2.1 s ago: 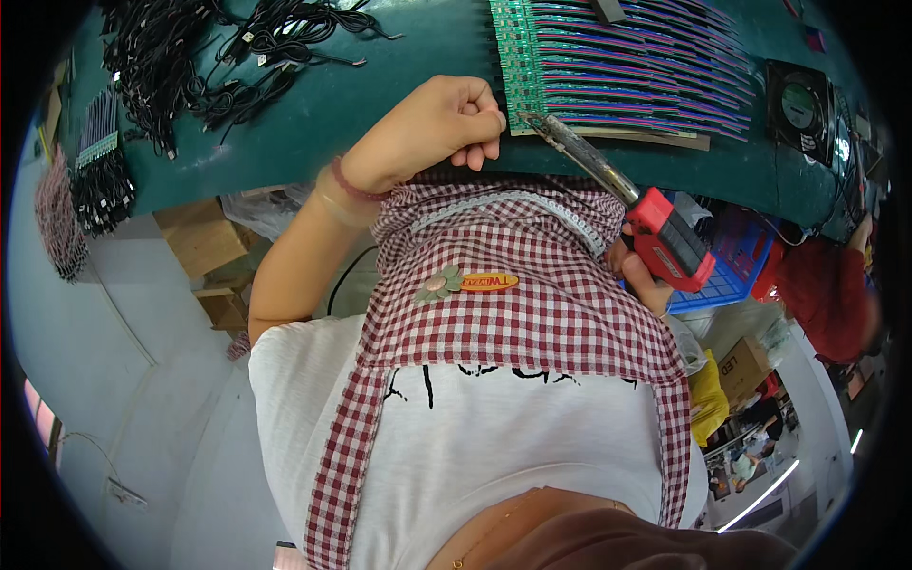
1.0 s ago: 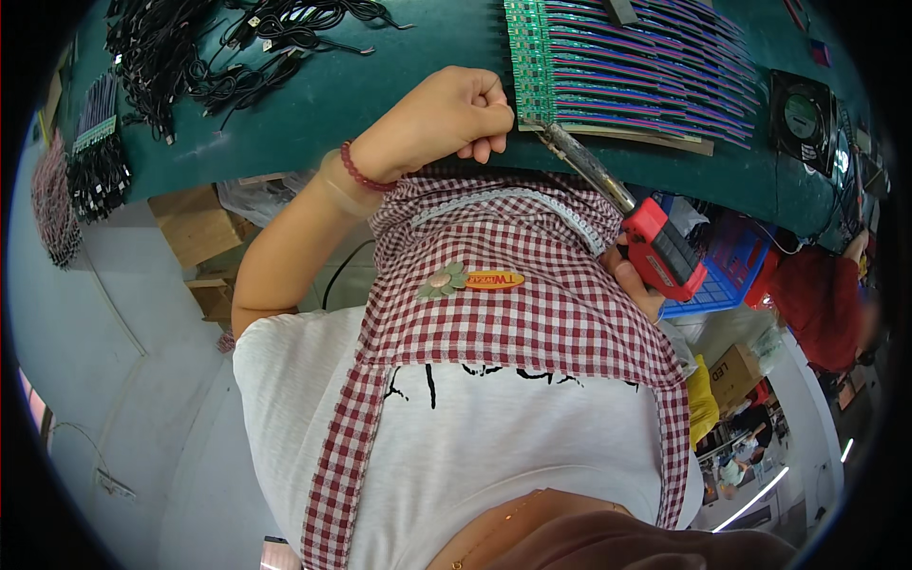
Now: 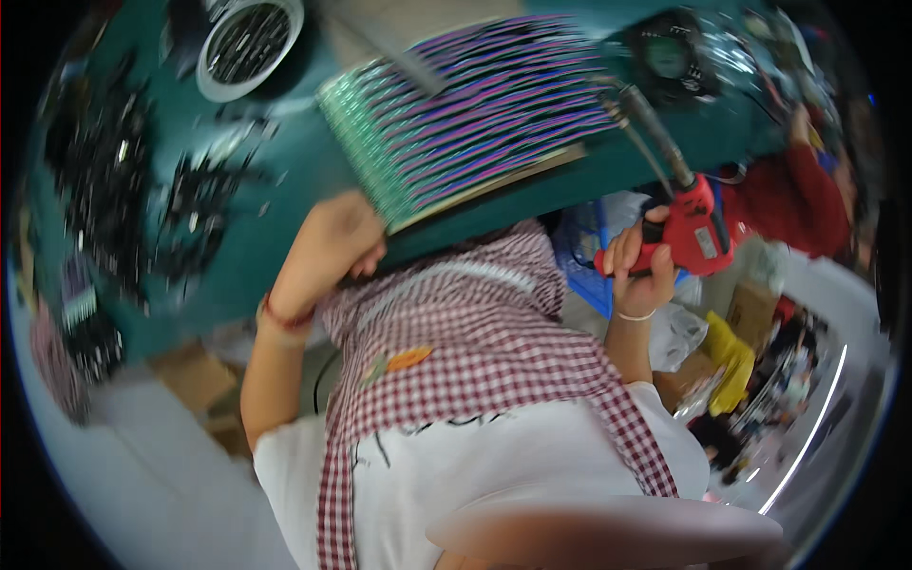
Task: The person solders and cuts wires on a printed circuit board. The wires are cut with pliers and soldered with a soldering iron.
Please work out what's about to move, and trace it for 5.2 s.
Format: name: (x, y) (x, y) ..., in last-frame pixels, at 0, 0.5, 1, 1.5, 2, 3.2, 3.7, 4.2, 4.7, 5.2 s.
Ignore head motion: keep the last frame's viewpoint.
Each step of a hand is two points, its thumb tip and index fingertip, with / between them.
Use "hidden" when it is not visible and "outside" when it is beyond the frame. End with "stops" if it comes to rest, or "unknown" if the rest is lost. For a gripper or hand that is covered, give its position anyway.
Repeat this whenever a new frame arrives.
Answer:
red soldering gun: (695, 225) (751, 151) (763, 172) (769, 172) (769, 190) (763, 195) (766, 174) (760, 179) (758, 172) (756, 166)
bunch of black USB cables: hidden hidden hidden (119, 159) (131, 119) (134, 116) (97, 150) (119, 152) (143, 163) (197, 177)
left hand: (383, 220)/(373, 234) (270, 200)/(272, 212) (230, 189)/(195, 164) (122, 180)/(98, 170) (142, 146)/(124, 116) (142, 120)/(142, 97) (105, 120)/(79, 116) (80, 157)/(81, 154) (116, 188)/(120, 173) (171, 261)/(169, 237)
right hand: (668, 254)/(651, 211) (722, 133)/(719, 125) (754, 159)/(746, 145) (760, 158)/(745, 145) (762, 161)/(750, 141) (745, 185)/(738, 165) (746, 163)/(739, 141) (743, 166)/(736, 145) (739, 159)/(729, 137) (737, 157)/(725, 133)

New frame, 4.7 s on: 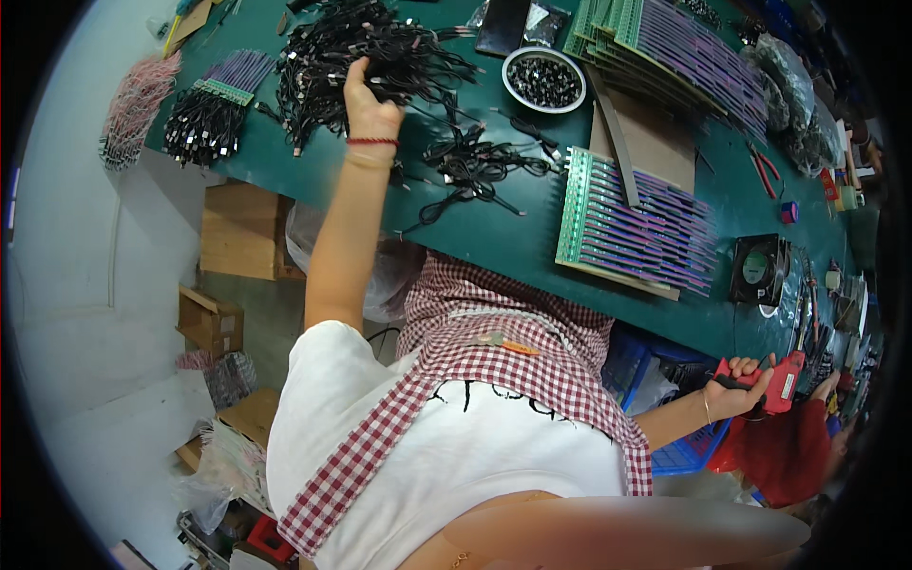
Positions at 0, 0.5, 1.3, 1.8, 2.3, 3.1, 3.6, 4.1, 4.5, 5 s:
red soldering gun: (781, 383) (782, 378) (780, 355) (680, 237) (675, 230) (676, 238) (705, 246) (676, 289) stops
bunch of black USB cables: (406, 67) (462, 121) stops
coiled black USB cable: hidden hidden (484, 179) (578, 241) (579, 238) (579, 243) (567, 182) hidden hidden hidden
left hand: (364, 57)/(378, 51) (379, 148)/(385, 133) (496, 178)/(504, 171) (596, 246)/(592, 242) (600, 239)/(594, 249) (600, 245)/(596, 241) (584, 186)/(586, 180) (582, 169)/(582, 161) (592, 175)/(589, 169) (594, 174)/(589, 167)
right hand: (773, 369)/(774, 354) (772, 367)/(773, 349) (761, 354)/(763, 329) (627, 255)/(634, 237) (631, 247)/(639, 234) (629, 256)/(643, 230) (659, 254)/(672, 235) (641, 298)/(647, 287) (633, 299)/(640, 297) (635, 301)/(645, 288)

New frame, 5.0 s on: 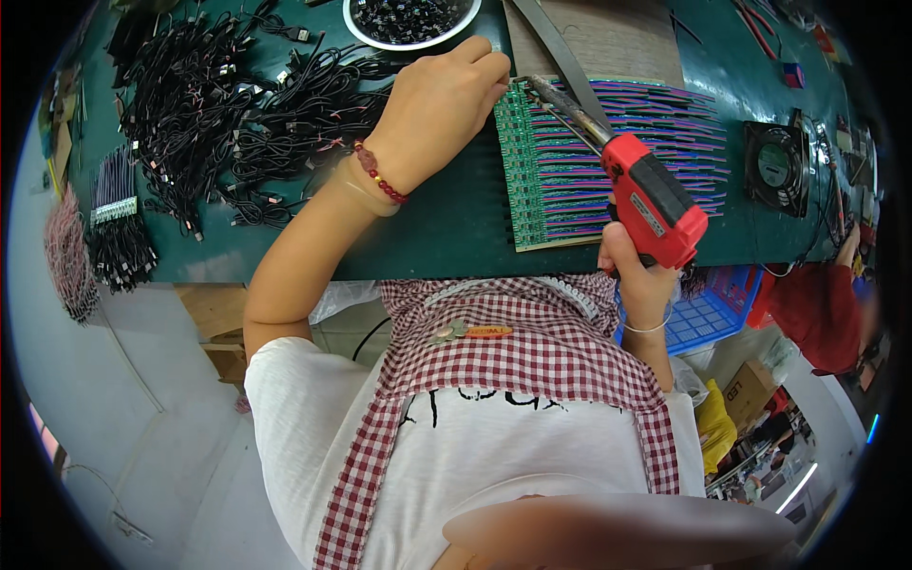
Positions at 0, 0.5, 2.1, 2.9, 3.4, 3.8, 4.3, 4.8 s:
red soldering gun: (651, 201) (678, 206) (708, 204) (726, 215) (682, 161) (664, 165) (640, 168) (654, 162)
coiled black USB cable: hidden hidden hidden (287, 47) (438, 166) (505, 213) (508, 223) (509, 221)
left hand: (503, 87)/(492, 80) (502, 85)/(494, 78) (428, 82)/(426, 70) (275, 38)/(287, 6) (354, 161)/(363, 138) (527, 205)/(527, 197) (540, 214)/(533, 213) (541, 212)/(538, 216)
right hand: (608, 227)/(618, 204) (632, 226)/(638, 192) (661, 222)/(660, 192) (684, 228)/(682, 193) (595, 201)/(618, 150) (588, 207)/(596, 183) (572, 214)/(579, 191) (582, 213)/(583, 192)

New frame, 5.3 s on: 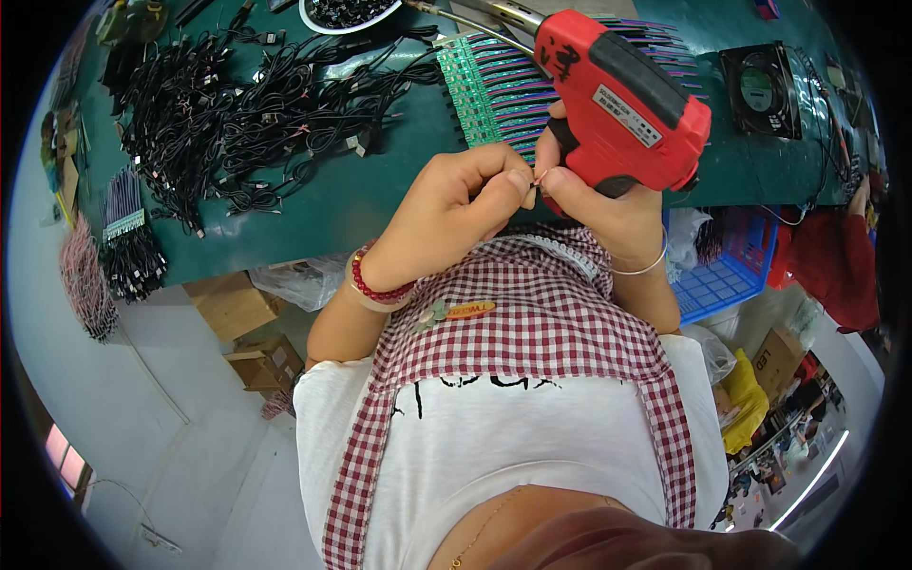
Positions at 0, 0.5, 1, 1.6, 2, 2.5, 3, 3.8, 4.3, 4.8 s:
red soldering gun: (621, 103) (630, 111) (630, 92) (608, 95) (651, 95) (644, 155) (632, 159) (642, 160) stops
coiled black USB cable: (482, 187) (484, 189) (486, 186) (515, 154) (438, 142) hidden hidden hidden hidden hidden
left hand: (519, 177)/(522, 197) (523, 176)/(527, 204) (513, 172)/(507, 165) (505, 161)/(502, 155) (465, 118)/(461, 111) (455, 60)/(448, 54) stops
right hand: (549, 176)/(551, 141) (550, 181)/(555, 139) (558, 143)/(562, 128) (529, 151)/(534, 138) (578, 139)/(583, 104) (599, 184)/(604, 159) (584, 196)/(593, 181) (594, 191)/(605, 158) (594, 192)/(604, 162) (588, 189)/(601, 166)

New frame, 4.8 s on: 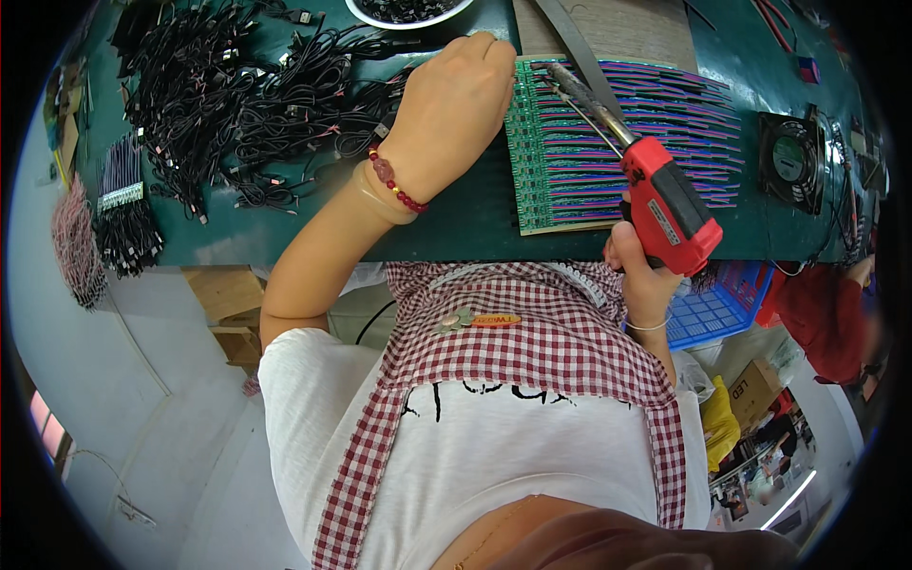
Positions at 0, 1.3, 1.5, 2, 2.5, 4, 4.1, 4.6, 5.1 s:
red soldering gun: (668, 205) (662, 213) (664, 212) (652, 210) (665, 205) (741, 219) (743, 219) (699, 157) (659, 162)
coiled black USB cable: hidden hidden hidden hidden hidden hidden (325, 27) (490, 182) (524, 212)
right hand: (612, 229)/(627, 207) (611, 235)/(626, 209) (615, 232)/(628, 204) (607, 233)/(619, 207) (616, 228)/(625, 201) (695, 225)/(698, 189) (695, 225)/(699, 187) (605, 186)/(632, 140) (580, 206)/(586, 185)

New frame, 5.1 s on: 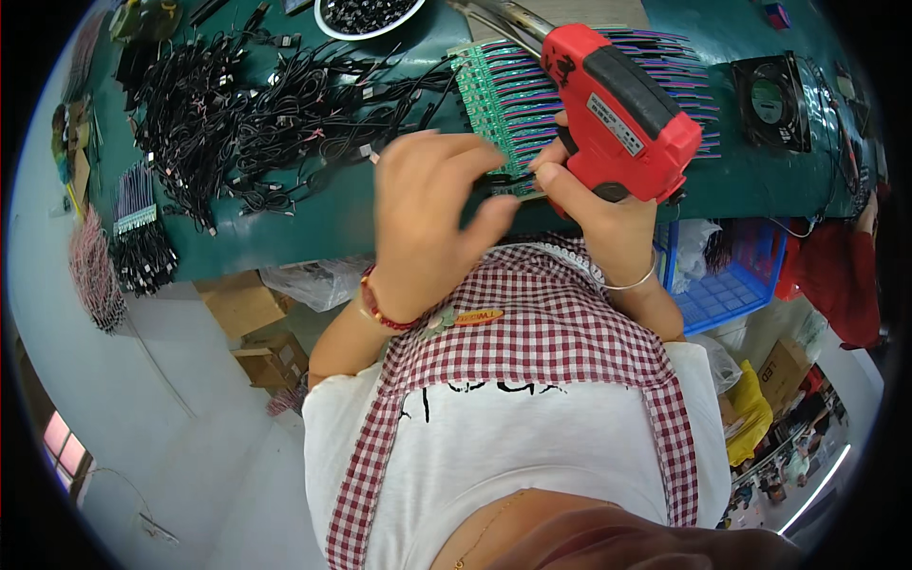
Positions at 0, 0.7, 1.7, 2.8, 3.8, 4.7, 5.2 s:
red soldering gun: (618, 114) (617, 128) (602, 120) (632, 174) (638, 180) (636, 181) (661, 178)
left hand: (484, 180)/(474, 152) (533, 191)/(518, 184) (520, 172)/(511, 166) (463, 77)/(457, 72) stops
right hand: (547, 170)/(550, 150) (550, 178)/(550, 160) (544, 170)/(549, 152) (586, 208)/(594, 193) (595, 210)/(603, 181) (592, 211)/(601, 184) (609, 202)/(618, 171)

